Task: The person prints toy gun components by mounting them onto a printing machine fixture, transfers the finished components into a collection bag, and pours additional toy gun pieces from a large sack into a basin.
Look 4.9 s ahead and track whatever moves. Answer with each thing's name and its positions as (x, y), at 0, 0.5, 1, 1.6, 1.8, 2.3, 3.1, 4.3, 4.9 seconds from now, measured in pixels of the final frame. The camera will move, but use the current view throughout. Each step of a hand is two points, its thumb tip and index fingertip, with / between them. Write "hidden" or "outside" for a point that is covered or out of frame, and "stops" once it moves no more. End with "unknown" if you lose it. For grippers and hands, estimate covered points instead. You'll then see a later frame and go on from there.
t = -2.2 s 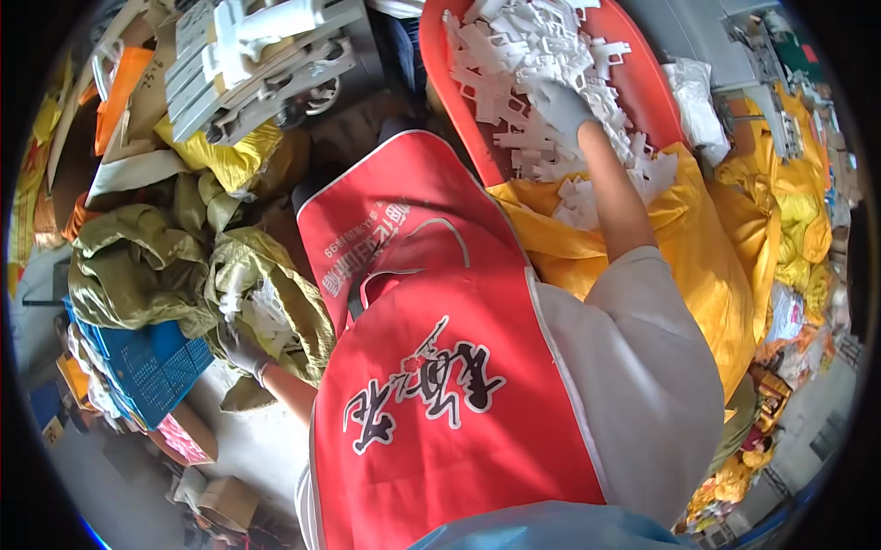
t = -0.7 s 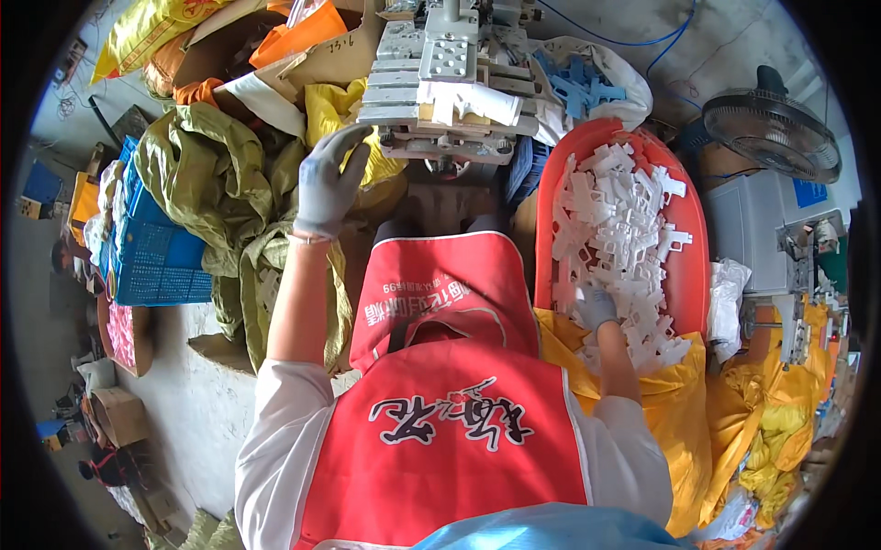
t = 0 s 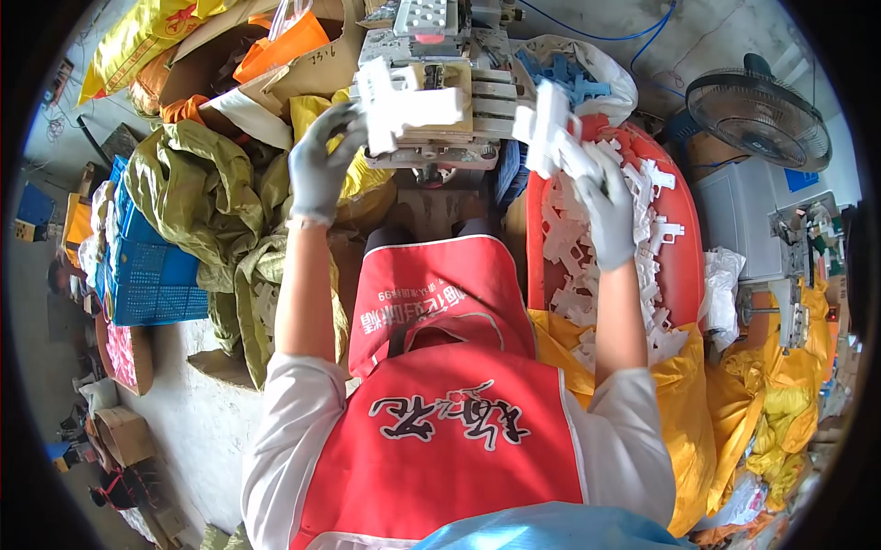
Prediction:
white plastic toy gun: (402, 107) (268, 235) (290, 299) hidden hidden hidden hidden hidden hidden
white plastic toy gun: (553, 135) (448, 101) (453, 101) (453, 101) (453, 101) (453, 101) (445, 93) (292, 303) hidden
white plastic toy gun: hidden hidden hidden hidden hidden hidden (584, 166) (452, 102) (452, 102)
left hand: (361, 131)/(348, 108) (258, 265)/(254, 259) (256, 299)/(251, 297) (293, 281)/(295, 275) (300, 271)/(302, 266) (318, 217)/(317, 207) (401, 107)/(399, 81) (255, 294)/(249, 286) (302, 273)/(300, 265)
right hand: (582, 181)/(584, 150) (489, 120)/(478, 97) (574, 238)/(577, 230) (542, 271)/(543, 259) (574, 276)/(573, 272) (581, 285)/(587, 266) (595, 212)/(597, 187) (573, 259)/(577, 249) (559, 236)/(576, 235)

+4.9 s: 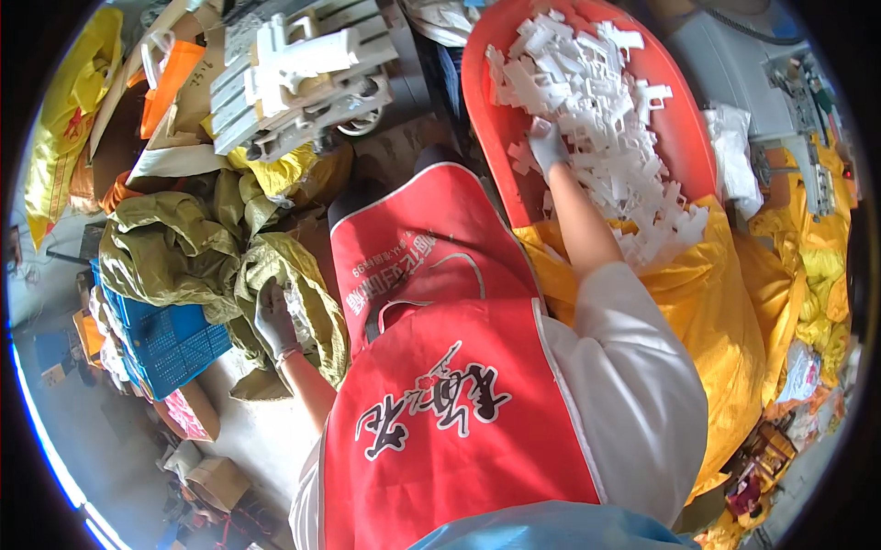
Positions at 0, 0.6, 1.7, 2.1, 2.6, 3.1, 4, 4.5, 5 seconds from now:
white plastic toy gun: (295, 62) (295, 62) (216, 180) (246, 233) (287, 313) hidden hidden hidden hidden
white plastic toy gun: hidden hidden (313, 44) (296, 62) stops
left hand: (275, 283)/(273, 275) (257, 232)/(254, 220) (216, 219)/(201, 213) (244, 267)/(239, 262) (252, 322)/(247, 318) (284, 301)/(280, 293) (298, 279)/(295, 270) (281, 225)/(278, 213) (263, 92)/(252, 68)
right hand: (529, 133)/(548, 125) (571, 180)/(577, 161) (370, 48)/(353, 27) (368, 58)/(326, 37) (543, 123)/(545, 97) (548, 144)/(563, 124) (576, 196)/(574, 193) (555, 209)/(575, 191) (586, 128)/(585, 107)

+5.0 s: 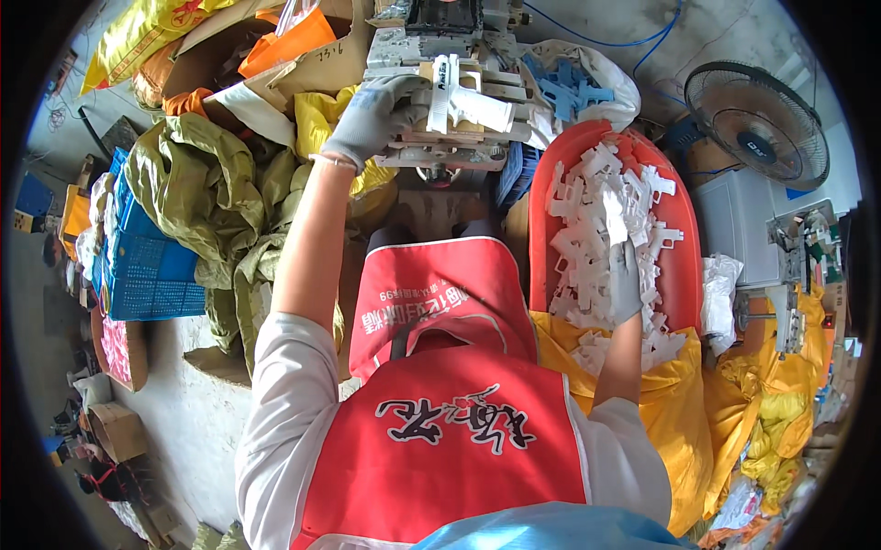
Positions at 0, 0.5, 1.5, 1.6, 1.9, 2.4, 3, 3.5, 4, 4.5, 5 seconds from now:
white plastic toy gun: (461, 100) (322, 140) (300, 303) hidden hidden hidden hidden hidden hidden hidden hidden
white plastic toy gun: (615, 220) (471, 88) (457, 101) (457, 101) (457, 101) (457, 101) (465, 100) (331, 145) (290, 220) (291, 298) hidden
white plastic toy gun: hidden hidden hidden hidden hidden hidden (562, 259) (480, 94) (461, 97) stops
left hand: (417, 104)/(419, 80) (299, 175)/(290, 162) (277, 280)/(274, 273) (281, 277)/(281, 270) (295, 270)/(297, 264) (321, 242)/(321, 234) (417, 106)/(423, 79) (303, 177)/(293, 165) (274, 259)/(269, 248) (257, 293)/(254, 287) (301, 275)/(300, 269)
right hand: (615, 245)/(619, 229) (504, 115)/(497, 82) (579, 268)/(585, 260) (582, 272)/(586, 262) (590, 258)/(602, 260) (548, 281)/(551, 270) (557, 280)/(562, 260) (521, 123)/(514, 91) (499, 123)/(486, 91) (576, 247)/(580, 239) (561, 230)/(563, 225)

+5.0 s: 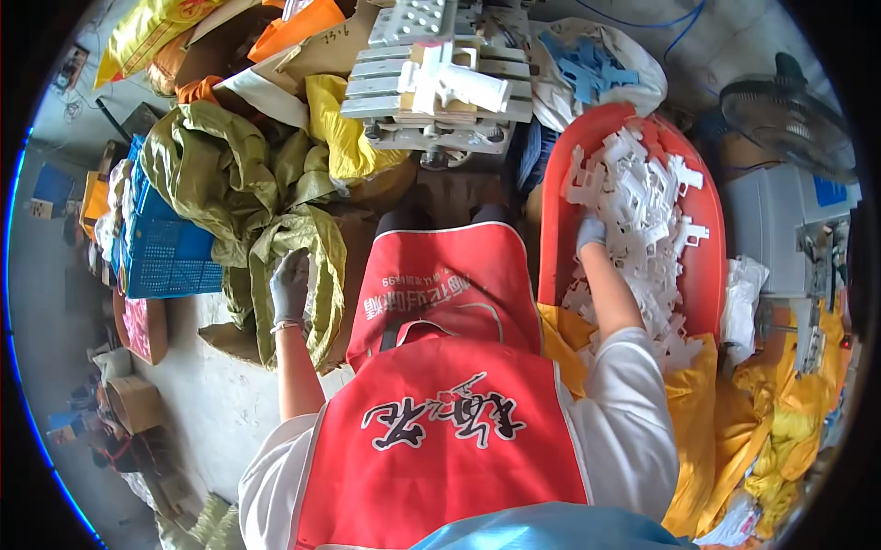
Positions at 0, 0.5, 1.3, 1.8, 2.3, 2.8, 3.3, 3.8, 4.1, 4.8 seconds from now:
white plastic toy gun: (452, 81) (452, 81) (365, 89) (267, 203) (288, 282) hidden hidden hidden hidden hidden
white plastic toy gun: hidden hidden (499, 78) (443, 72) (446, 82) (446, 82) (446, 82) (446, 82) (452, 79) (293, 189)
white plastic toy gun: hidden hidden hidden hidden hidden hidden hidden (605, 205) (613, 164) (451, 75)
left hand: (303, 258)/(303, 253) (320, 168)/(322, 155) (330, 123)/(317, 107) (254, 245)/(246, 238) (253, 314)/(250, 308) (321, 252)/(320, 243) (316, 254)/(315, 245) (368, 101)/(370, 78) (411, 85)/(411, 58) (276, 222)/(273, 214)
right hand: (579, 218)/(582, 212) (616, 266)/(616, 250) (563, 102)/(557, 84) (499, 75)/(496, 67) (627, 183)/(629, 180) (580, 216)/(605, 218) (586, 207)/(602, 214) (603, 229)/(610, 211) (619, 197)/(621, 174) (485, 99)/(462, 71)

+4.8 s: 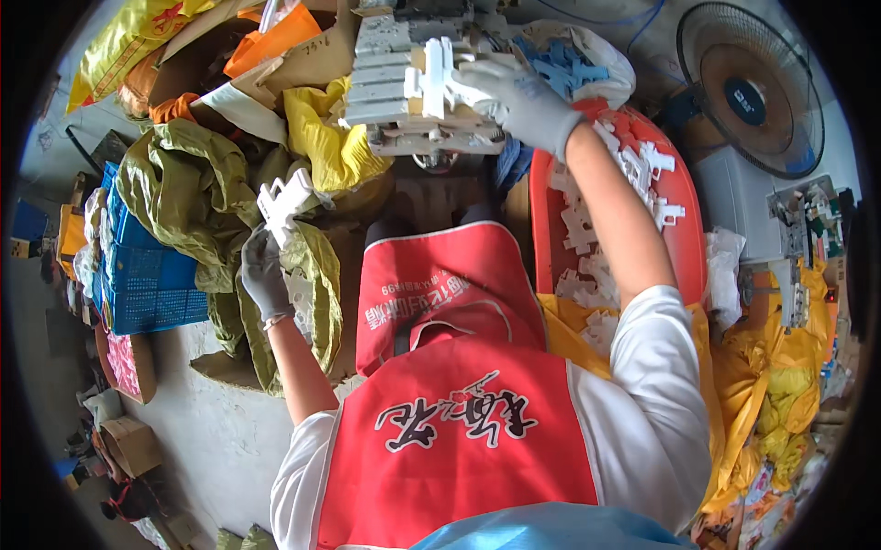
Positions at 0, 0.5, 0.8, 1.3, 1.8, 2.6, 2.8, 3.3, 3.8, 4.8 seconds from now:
white plastic toy gun: (285, 203) (290, 296) hidden hidden hidden hidden hidden hidden hidden hidden
white plastic toy gun: (447, 80) (448, 85) (448, 85) (448, 85) (448, 85) (360, 100) (296, 180) (270, 251) (303, 294) hidden
white plastic toy gun: hidden hidden hidden hidden (576, 211) (508, 76) (451, 71) (449, 84) stops
left hand: (271, 239)/(266, 231) (252, 296)/(249, 291) (286, 269)/(284, 262) (303, 241)/(302, 234) (358, 116)/(354, 94) (322, 138)/(309, 118) (273, 216)/(261, 203) (259, 282)/(253, 274) (280, 275)/(279, 269) (317, 234)/(316, 223)
right hand: (480, 102)/(457, 76) (562, 197)/(564, 182) (563, 187)/(561, 172) (571, 254)/(575, 236) (586, 234)/(593, 215) (544, 104)/(539, 81) (487, 87)/(478, 67) (570, 126)/(567, 111) (542, 177)/(549, 171) (555, 237)/(571, 215)

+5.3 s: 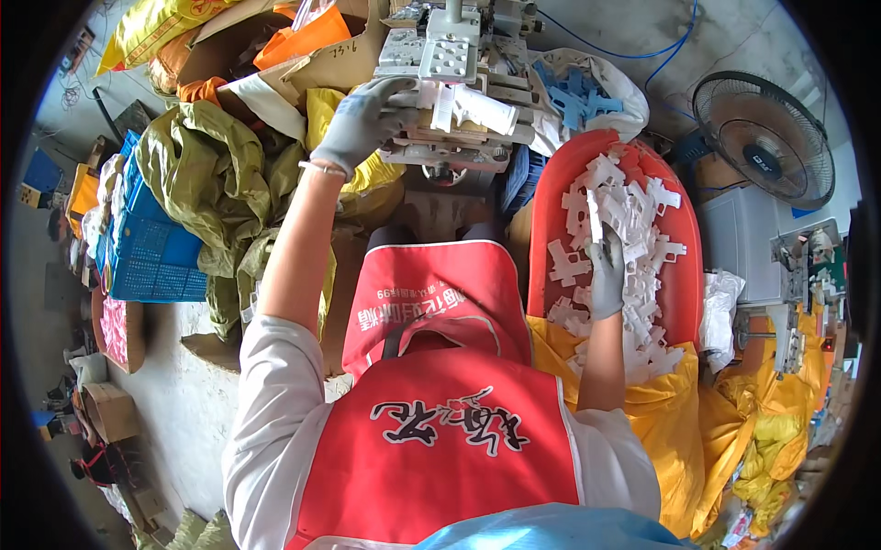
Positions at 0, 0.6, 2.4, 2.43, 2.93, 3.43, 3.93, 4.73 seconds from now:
white plastic toy gun: (464, 106) (372, 115) (263, 295) (263, 295) (263, 295) hidden hidden hidden
white plastic toy gun: (595, 220) (522, 108) (462, 104) (462, 104) (462, 104) (459, 100) (284, 213) hidden
white plastic toy gun: hidden hidden hidden hidden (575, 219) (596, 178) (460, 102) (404, 82)
left hand: (408, 110)/(407, 82) (337, 144)/(328, 127) (324, 227)/(324, 218) (327, 219)/(328, 210) (383, 116)/(381, 93) (416, 105)/(416, 78) (263, 240)/(255, 233) (284, 254)/(282, 247)
right hand: (596, 244)/(601, 225) (539, 142)/(544, 112) (575, 294)/(583, 275) (574, 293)/(582, 273) (585, 243)/(588, 228) (607, 213)/(602, 196) (493, 125)/(481, 95) (604, 311)/(617, 307)

